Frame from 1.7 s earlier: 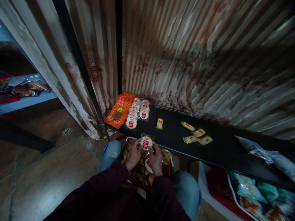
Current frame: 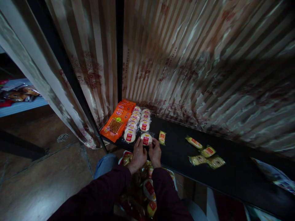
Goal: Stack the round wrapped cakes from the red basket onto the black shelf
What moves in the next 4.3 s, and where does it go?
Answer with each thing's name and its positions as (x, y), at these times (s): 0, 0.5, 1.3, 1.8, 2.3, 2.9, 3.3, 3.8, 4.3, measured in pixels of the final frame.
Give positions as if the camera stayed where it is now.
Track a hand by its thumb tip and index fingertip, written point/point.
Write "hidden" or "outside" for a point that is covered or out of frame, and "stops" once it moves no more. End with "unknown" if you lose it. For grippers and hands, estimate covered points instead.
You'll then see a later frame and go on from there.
round white wrapped cake with red label: (146, 139) (146, 134) (144, 130) stops
round white wrapped cake with red label: (149, 188) (149, 188) (149, 188) (149, 188) (149, 188) (149, 188) (149, 188) (148, 186) (147, 182)
left hand: (144, 150)/(143, 139) (145, 143)/(144, 135) (144, 140)/(144, 133) (144, 139)/(143, 133) (145, 143)/(144, 136) (144, 156)/(148, 153) (142, 180)/(149, 172) (141, 193)/(147, 183) (139, 186)/(143, 176)
right hand: (151, 143)/(152, 139) (150, 137)/(151, 134) (148, 133)/(148, 131) (147, 134)/(148, 131) (149, 138)/(150, 134) (148, 153)/(145, 150) (150, 173)/(146, 168) (155, 195)/(158, 186) (157, 191)/(161, 181)

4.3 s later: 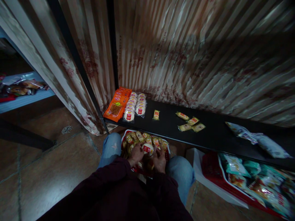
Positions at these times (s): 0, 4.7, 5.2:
round white wrapped cake with red label: (147, 149) (144, 143) (144, 141)
left hand: (142, 151)/(144, 144) (141, 147)/(141, 140) (139, 144)/(139, 138)
right hand: (155, 152)/(158, 146) (147, 143)/(145, 142) unknown

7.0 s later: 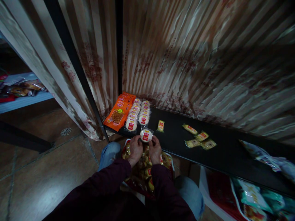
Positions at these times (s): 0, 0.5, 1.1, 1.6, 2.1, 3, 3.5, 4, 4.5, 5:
round white wrapped cake with red label: (146, 136) (146, 131) (145, 125) (144, 124) (144, 124) (143, 126) stops
round white wrapped cake with red label: hidden hidden hidden hidden hidden hidden hidden (140, 173) (140, 173) (144, 167)
left hand: (139, 143)/(142, 137) (140, 139)/(141, 132) (142, 135)/(142, 128) (144, 136)/(144, 128) (145, 135)/(145, 129) (143, 171)/(145, 172) (137, 187)/(139, 186) (139, 167)/(140, 168) (140, 165)/(143, 165) (137, 160)/(136, 152)
right hand: (151, 140)/(152, 136) (150, 135)/(151, 131) (149, 129)/(150, 126) (148, 129)/(149, 125) (147, 128)/(150, 125) (151, 157)/(149, 155) (141, 190)/(140, 184) (144, 175)/(143, 169) (145, 170)/(143, 168) (149, 168)/(149, 166)

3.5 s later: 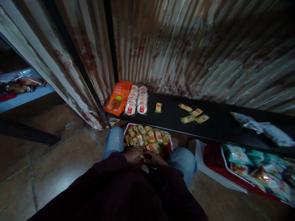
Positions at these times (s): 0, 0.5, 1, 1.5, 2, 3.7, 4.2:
round white wrapped cake with red label: hidden (143, 149) (143, 148) (146, 143) (144, 141) (141, 137) (142, 138)
left hand: (141, 159)/(143, 159) (141, 144)/(143, 145) (142, 142)/(145, 142) (139, 138)/(138, 133) (140, 138)/(138, 130) unknown
right hand: (145, 161)/(144, 157) (146, 148)/(145, 145) (146, 145)/(145, 144) (150, 143)/(150, 142) (149, 143)/(149, 143) (142, 144)/(142, 138) (145, 142)/(145, 138)

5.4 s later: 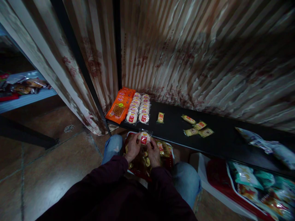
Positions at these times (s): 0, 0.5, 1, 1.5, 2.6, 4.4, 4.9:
round white wrapped cake with red label: (144, 139) (145, 128) (144, 121) (144, 120) (143, 118) (143, 121) (143, 121)
left hand: (139, 141)/(141, 134) (140, 131)/(142, 124) (140, 127)/(143, 119) (141, 129)/(145, 124) (140, 127)/(143, 119) (143, 158)/(145, 151) (145, 167)/(147, 158)
right hand: (148, 142)/(148, 138) (148, 131)/(149, 128) (147, 125)/(149, 123) (147, 124)/(149, 123) (146, 117)/(150, 114) (158, 156)/(155, 155) (154, 159)/(151, 156)

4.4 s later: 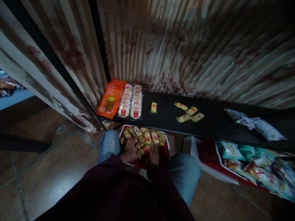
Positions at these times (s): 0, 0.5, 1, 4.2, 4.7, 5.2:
left hand: (139, 149)/(141, 142) (142, 157)/(143, 148) (143, 158)/(142, 150) (148, 142)/(150, 140) (151, 139)/(152, 141) (149, 140)/(154, 141)

